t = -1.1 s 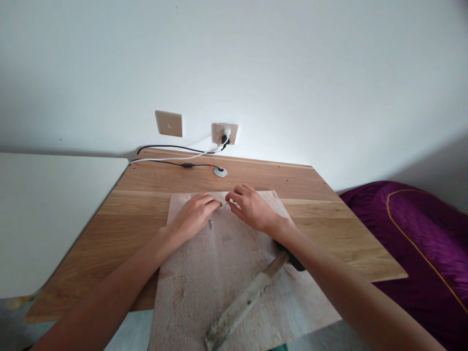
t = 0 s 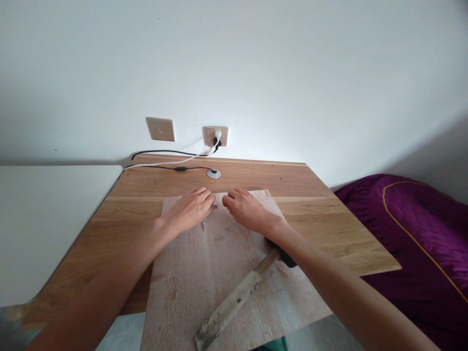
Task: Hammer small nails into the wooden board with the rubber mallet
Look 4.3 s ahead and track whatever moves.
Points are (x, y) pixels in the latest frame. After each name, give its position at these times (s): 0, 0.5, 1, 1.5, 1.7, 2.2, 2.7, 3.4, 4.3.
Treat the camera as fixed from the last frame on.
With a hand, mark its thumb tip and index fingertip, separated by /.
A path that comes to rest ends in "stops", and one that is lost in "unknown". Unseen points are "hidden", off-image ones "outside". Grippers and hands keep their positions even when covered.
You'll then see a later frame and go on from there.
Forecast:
pale wooden board: (230, 271) (230, 271) (230, 271) (230, 271) (230, 271) (230, 271) (230, 271) (230, 271) (206, 272)
left hand: (215, 204)/(210, 207) (220, 214)/(212, 215) (221, 207)/(223, 211) (219, 208)/(219, 212) (219, 208)/(219, 212) (218, 208)/(219, 211) (218, 207)/(219, 210) (215, 200)/(215, 204) (158, 288)/(167, 253)
right hand: (231, 203)/(227, 206) (239, 201)/(242, 203) (241, 203)/(237, 205) (250, 194)/(255, 200) (245, 203)/(250, 206) (242, 219)/(238, 221) (257, 200)/(260, 207) (230, 221)/(223, 221) (280, 249)/(268, 237)

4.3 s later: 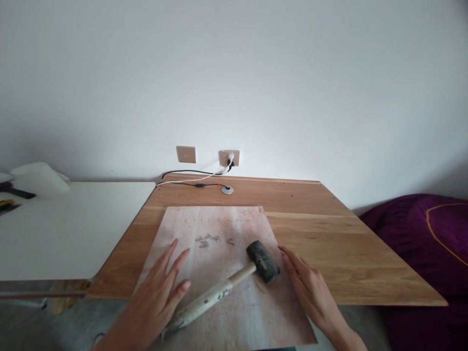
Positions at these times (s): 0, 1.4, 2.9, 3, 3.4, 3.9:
rubber mallet with wooden handle: (238, 277) (238, 277) (238, 277) (238, 277) (289, 295) (318, 290)
pale wooden board: (218, 275) (164, 263) (258, 287) stops
left hand: (179, 280)/(187, 250) (85, 251)/(87, 246) (218, 267)/(230, 258) (223, 265)/(239, 259) (224, 261)/(237, 263) (225, 258)/(232, 266)
right hand: (287, 260)/(276, 249) (231, 257)/(232, 239) unknown

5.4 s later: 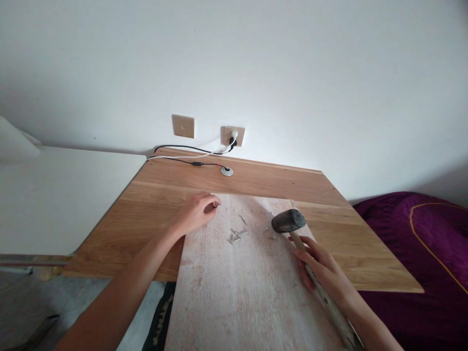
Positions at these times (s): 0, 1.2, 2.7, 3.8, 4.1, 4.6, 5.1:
rubber mallet with wooden handle: (298, 242) (245, 205) (237, 205) stops
right hand: (292, 246)/(287, 242) (247, 212)/(248, 214) (238, 211)/(238, 212) (242, 209)/(241, 210) (241, 208)/(241, 211) stops

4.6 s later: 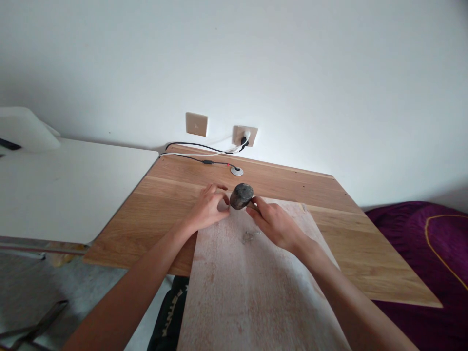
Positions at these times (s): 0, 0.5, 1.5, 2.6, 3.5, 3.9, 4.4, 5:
rubber mallet with wooden handle: (248, 202) (249, 202) (249, 203) (248, 204) (247, 202) (252, 204) (283, 212) (281, 211)
left hand: (227, 209)/(228, 205) (228, 206)/(227, 208) (228, 206)/(229, 209) (227, 207)/(229, 207) (227, 208)/(227, 206) (227, 208)/(227, 204) (228, 207)/(232, 204) (247, 232)/(250, 235)
right hand: (249, 208)/(250, 212) (251, 208)/(252, 211) (250, 209)/(251, 213) (250, 210)/(252, 213) (249, 208)/(249, 212) (254, 210)/(254, 213) (284, 218)/(281, 220) (283, 218)/(280, 222)

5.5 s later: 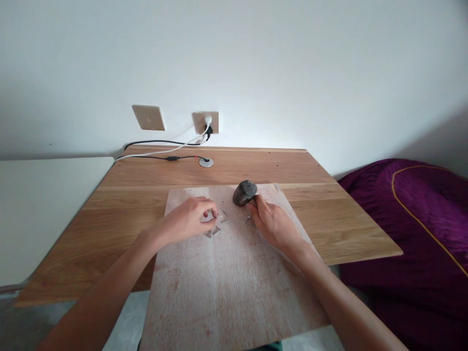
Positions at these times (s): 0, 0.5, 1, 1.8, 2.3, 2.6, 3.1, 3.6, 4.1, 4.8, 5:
rubber mallet with wooden handle: (250, 199) (251, 198) (250, 198) (251, 199) (250, 198) (250, 198) (251, 199) (229, 191) (223, 195) (234, 198) (228, 193)
small metal nail: (217, 219) (209, 195) (207, 197) (207, 201) stops
left hand: (214, 218)/(215, 220) (206, 197)/(209, 198) (205, 198)/(207, 200) (203, 203)/(209, 199) (206, 204)/(203, 203) (206, 203)/(203, 204) stops
right hand: (252, 205)/(251, 209) (251, 206)/(252, 210) (252, 206)/(253, 210) (251, 207)/(253, 210) (252, 207)/(253, 209) (252, 207)/(253, 209) (251, 207)/(252, 210) (230, 199)/(230, 200) (225, 204)/(226, 206) (234, 204)/(237, 206) (229, 201)/(231, 204)

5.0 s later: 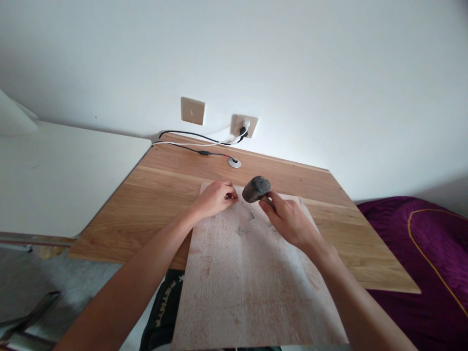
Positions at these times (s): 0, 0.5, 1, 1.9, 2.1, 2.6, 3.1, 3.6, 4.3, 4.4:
rubber mallet with wooden handle: (262, 195) (254, 195) (260, 193) (251, 196) (253, 196) (254, 194) (251, 197) (251, 197) (296, 207) (294, 207)
left hand: (235, 200)/(236, 201) (237, 205)/(234, 198) (233, 201)/(234, 201) (235, 202)/(234, 200) (233, 200)/(235, 201) (236, 203)/(236, 197) (236, 205)/(237, 193) stops
right hand: (263, 203)/(262, 206) (257, 202)/(257, 204) (260, 200)/(261, 204) (254, 203)/(255, 206) (256, 203)/(256, 207) (255, 201)/(256, 206) (252, 202)/(253, 206) (253, 203)/(253, 206) (295, 213)/(292, 214) (294, 214)/(291, 215)

